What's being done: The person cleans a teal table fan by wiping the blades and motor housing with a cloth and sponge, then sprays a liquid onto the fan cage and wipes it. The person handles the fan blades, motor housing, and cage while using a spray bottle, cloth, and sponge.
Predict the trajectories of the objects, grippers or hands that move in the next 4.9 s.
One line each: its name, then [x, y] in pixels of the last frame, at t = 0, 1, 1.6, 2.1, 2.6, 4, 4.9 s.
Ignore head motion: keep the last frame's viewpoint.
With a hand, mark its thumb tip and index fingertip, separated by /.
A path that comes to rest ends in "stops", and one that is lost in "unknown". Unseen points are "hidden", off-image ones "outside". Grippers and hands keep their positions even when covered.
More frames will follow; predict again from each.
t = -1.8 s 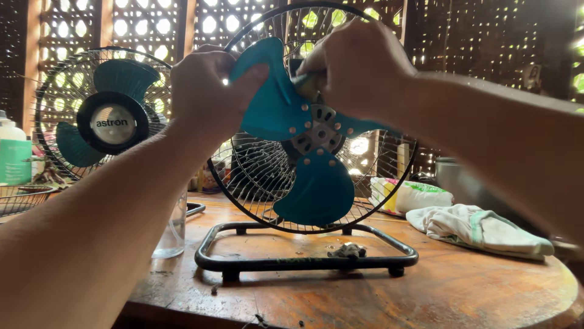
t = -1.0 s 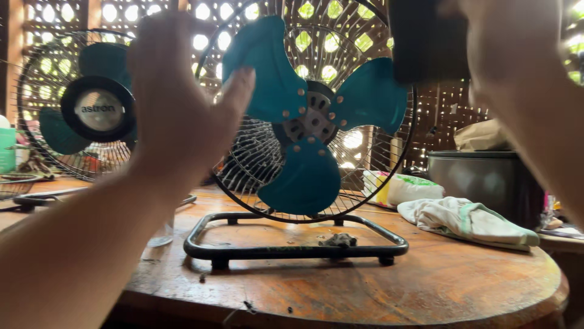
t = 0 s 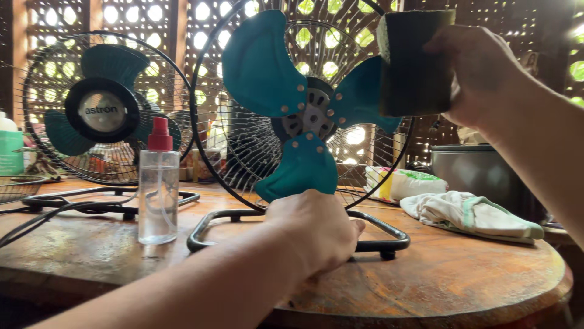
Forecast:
teal-bladed table fan without front guard: [306, 123] [306, 121] [308, 134] [297, 153] [292, 182] [298, 143] [290, 137]
yellow and green sponge: [415, 64] [411, 67] [384, 78] [257, 70] [285, 108] [365, 184] [396, 127]
left hand: [364, 225]/[330, 232] [358, 264]/[350, 248] [304, 228]/[309, 232] [284, 223]/[269, 226] [288, 256]/[293, 249] [340, 256]/[306, 260] [313, 243]/[294, 255]
right hand: [428, 39]/[413, 38] [428, 47]/[422, 41] [397, 65]/[406, 61] [275, 50]/[270, 45] [302, 84]/[293, 84] [373, 163]/[364, 168] [390, 142]/[416, 120]

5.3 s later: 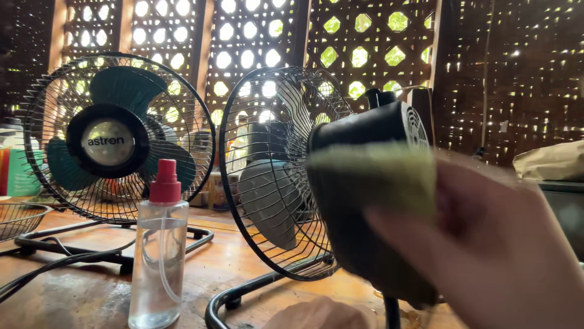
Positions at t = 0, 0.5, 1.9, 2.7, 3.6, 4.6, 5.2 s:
teal-bladed table fan without front guard: [301, 178] [302, 193] [304, 199] [286, 202] [295, 199] [301, 179] [301, 179]
yellow and green sponge: [374, 210] [308, 132] [300, 138] [300, 177] [303, 135] outside outside
clear spray bottle with red nozzle: [160, 251] [160, 251] [160, 251] [160, 251] [160, 251] [109, 201] [348, 229]
left hand: outside [355, 317]/[353, 321] [237, 123]/[214, 103] [224, 128]/[206, 108] [229, 126]/[217, 106] [139, 164]/[123, 128] [366, 146]/[333, 110]
right hand: [374, 219]/[369, 170] [311, 159]/[315, 127] [299, 142]/[300, 129] [305, 175]/[309, 155] [308, 139]/[312, 125] outside/[273, 294] [326, 245]/[338, 211]

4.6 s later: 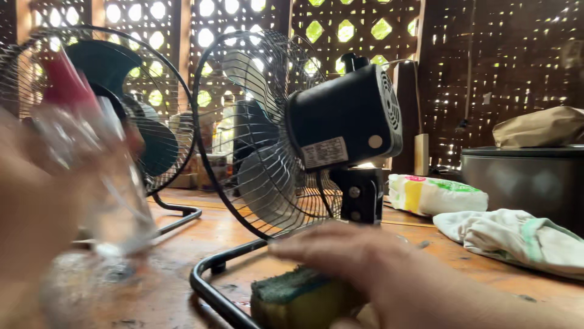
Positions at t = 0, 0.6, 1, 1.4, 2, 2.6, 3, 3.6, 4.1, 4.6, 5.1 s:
yellow and green sponge: [301, 300] [329, 295] [329, 295] [329, 295] [289, 302] [233, 302] [233, 301] [232, 296] [235, 293] [239, 296] [243, 300]
clear spray bottle with red nozzle: [99, 160] [334, 179] [314, 149] [317, 141] [209, 140] [188, 168] [185, 206] [193, 201] [198, 198] [202, 203] [202, 202]
left hand: [128, 132]/[110, 98] [351, 98]/[320, 71] [296, 54]/[283, 31] [322, 54]/outside [264, 117]/[253, 49] [227, 161]/[201, 93] [221, 194]/[205, 124] [230, 194]/[211, 130] [239, 180]/[221, 114] [244, 177]/[222, 112] [252, 170]/[230, 104]
right hand: [336, 317]/[267, 253] [315, 200]/[328, 172] [288, 214]/[302, 176] [286, 236]/[282, 207] [313, 313]/[273, 286] [258, 294]/[266, 285] [258, 300]/[265, 288] [261, 290]/[267, 284] [263, 293]/[264, 280] [266, 294]/[269, 282] [269, 300]/[268, 285]

